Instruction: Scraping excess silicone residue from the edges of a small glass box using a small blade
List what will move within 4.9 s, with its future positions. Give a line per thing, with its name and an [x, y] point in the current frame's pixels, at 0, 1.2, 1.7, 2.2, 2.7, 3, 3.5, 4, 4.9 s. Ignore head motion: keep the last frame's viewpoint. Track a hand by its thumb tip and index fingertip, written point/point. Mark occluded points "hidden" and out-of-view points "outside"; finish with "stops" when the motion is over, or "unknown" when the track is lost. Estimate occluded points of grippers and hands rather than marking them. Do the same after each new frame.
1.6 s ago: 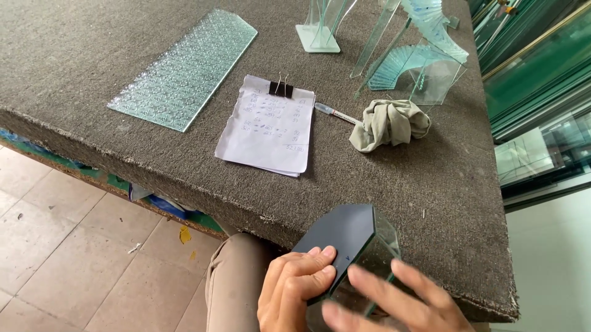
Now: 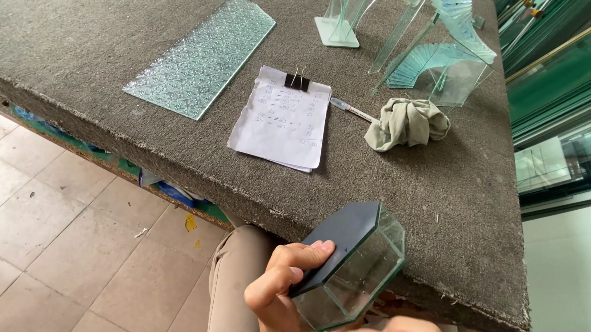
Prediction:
small glass box with a dark panel: [349, 265] hidden hidden [324, 276] [304, 287] [301, 289] [301, 285] [307, 284] [308, 284]

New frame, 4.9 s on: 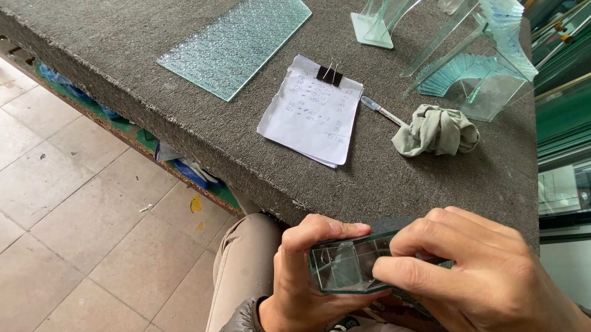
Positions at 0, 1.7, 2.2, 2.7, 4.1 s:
small glass box with a dark panel: [368, 261] hidden hidden [364, 232] [357, 255]

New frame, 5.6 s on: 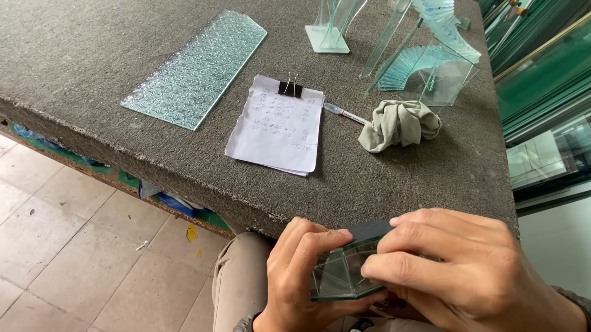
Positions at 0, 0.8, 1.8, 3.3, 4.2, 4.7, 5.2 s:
small glass box with a dark panel: [358, 265] [366, 265] [380, 266] [384, 268] stops
small metal blade: hidden [403, 247] [395, 263] [405, 270] [432, 250] [419, 266] [411, 266]
left hand: [385, 294]/[347, 241] [393, 297]/[341, 252] [394, 300]/[360, 263] [358, 300]/[364, 267] [357, 305]/[362, 269] [377, 312]/[366, 269] [366, 311]/[366, 268]
right hand: [378, 300]/[371, 279] [408, 252]/[401, 258] [414, 251]/[408, 270] [418, 262]/[405, 286] [440, 245]/[432, 268] [440, 252]/[429, 274] [416, 265]/[407, 289]

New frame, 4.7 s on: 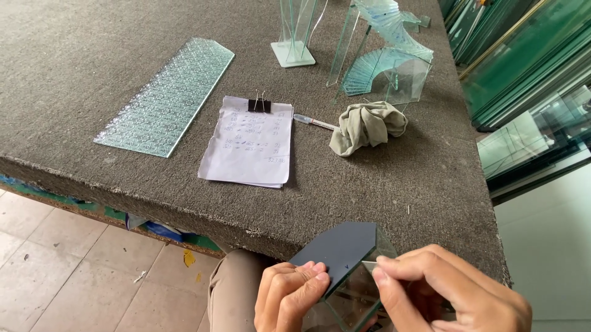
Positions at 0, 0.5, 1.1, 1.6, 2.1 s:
small metal blade: [370, 267] [362, 268] [356, 281] [375, 289] [392, 296]
left hand: [332, 318]/[327, 276] [318, 318]/[327, 275] [329, 310]/[329, 277] [331, 325]/[332, 282] [325, 329]/[334, 283]
right hand: [388, 251]/[380, 273] [365, 267]/[360, 290] [367, 272]/[361, 297] [394, 276]/[394, 246] [400, 296]/[369, 255]

